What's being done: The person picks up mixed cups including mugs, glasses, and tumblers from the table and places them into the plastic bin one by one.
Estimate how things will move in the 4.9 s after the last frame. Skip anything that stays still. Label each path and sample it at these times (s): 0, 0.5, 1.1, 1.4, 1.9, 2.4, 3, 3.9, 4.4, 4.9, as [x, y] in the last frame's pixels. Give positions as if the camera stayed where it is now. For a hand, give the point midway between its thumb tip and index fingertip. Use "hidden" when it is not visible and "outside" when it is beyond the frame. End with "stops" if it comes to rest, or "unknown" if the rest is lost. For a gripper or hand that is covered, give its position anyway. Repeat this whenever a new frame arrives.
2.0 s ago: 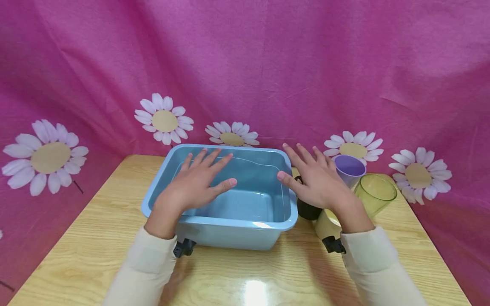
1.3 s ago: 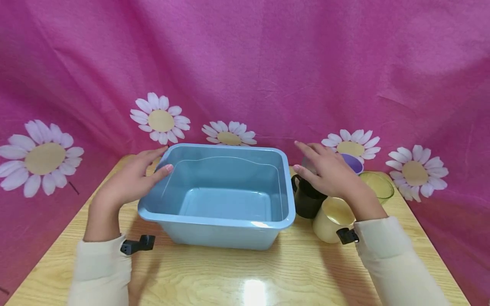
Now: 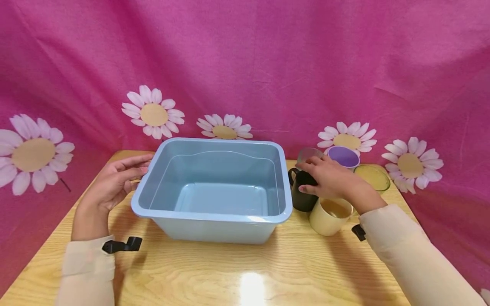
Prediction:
cream yellow mug: [330, 215] [330, 215] [330, 215] [330, 215] [330, 215] [326, 214] [327, 220] [326, 174] [299, 151] [270, 149]
right hand: [299, 177] [297, 182] [303, 185] [310, 190] [320, 200] [321, 208] [320, 215] [319, 171] [293, 146] [266, 145]

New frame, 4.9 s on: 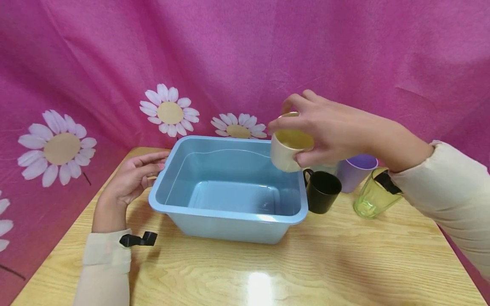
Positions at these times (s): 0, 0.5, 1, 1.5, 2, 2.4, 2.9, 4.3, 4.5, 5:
cream yellow mug: [291, 148] [269, 162] [261, 185] [260, 197] [261, 204] [264, 206] [265, 202] stops
right hand: [283, 145] [264, 161] [257, 185] [256, 200] [256, 206] [261, 204] [257, 201] [349, 166] [362, 164] [375, 166]

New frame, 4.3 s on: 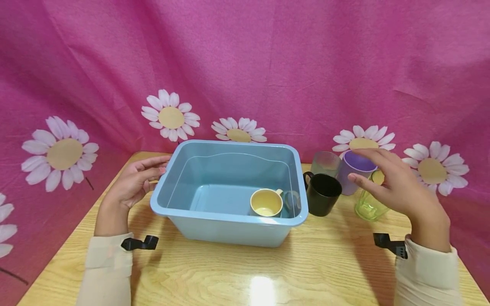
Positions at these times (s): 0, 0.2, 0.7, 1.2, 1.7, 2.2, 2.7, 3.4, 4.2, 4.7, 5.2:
translucent green tumbler: [374, 200] [374, 200] [374, 200] [374, 200] [376, 196] [376, 196] [379, 196] [390, 181] [363, 142] [328, 131] [293, 134]
right hand: [349, 167] [362, 166] [375, 167] [370, 172] [368, 180] [368, 183] [372, 183] [382, 168] [355, 132] [319, 122] [284, 128]

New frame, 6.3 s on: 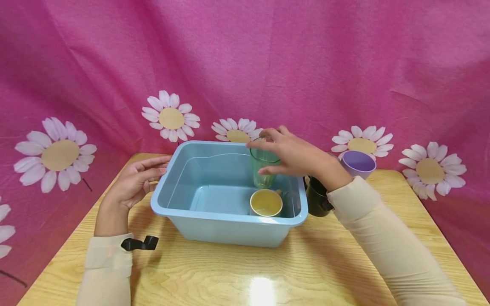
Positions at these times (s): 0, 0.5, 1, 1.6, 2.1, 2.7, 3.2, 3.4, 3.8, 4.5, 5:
translucent green tumbler: [265, 163] [263, 173] [262, 176] [265, 178] [268, 177] stops
right hand: [256, 161] [256, 171] [257, 179] [257, 180] [258, 176] [282, 156] [308, 155] [313, 158] [316, 170] [314, 180] [312, 185]

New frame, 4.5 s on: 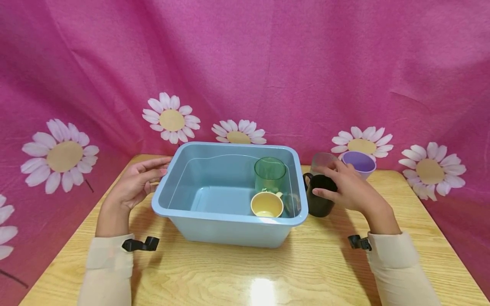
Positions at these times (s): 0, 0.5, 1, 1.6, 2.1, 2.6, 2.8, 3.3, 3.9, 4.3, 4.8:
black mug: [321, 196] [320, 196] [319, 195] [319, 197] [318, 198] [319, 200] [319, 200] [326, 188] [341, 166] [355, 144] [328, 137]
right hand: [313, 181] [312, 185] [311, 188] [312, 190] [313, 189] [313, 191] [313, 191] [321, 180] [334, 159] [340, 137] [315, 124]

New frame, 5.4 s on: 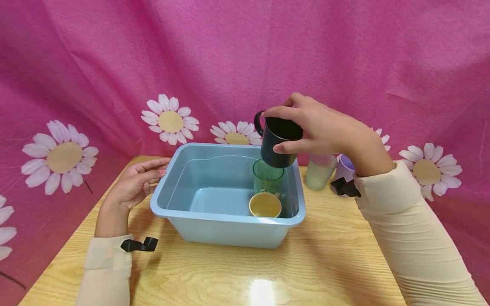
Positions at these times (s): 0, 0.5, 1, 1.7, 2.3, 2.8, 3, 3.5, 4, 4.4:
black mug: [280, 142] [256, 159] [240, 178] [239, 190] [232, 196] [232, 203] [234, 204] stops
right hand: [272, 134] [246, 154] [233, 176] [233, 188] [227, 197] [231, 206] stops

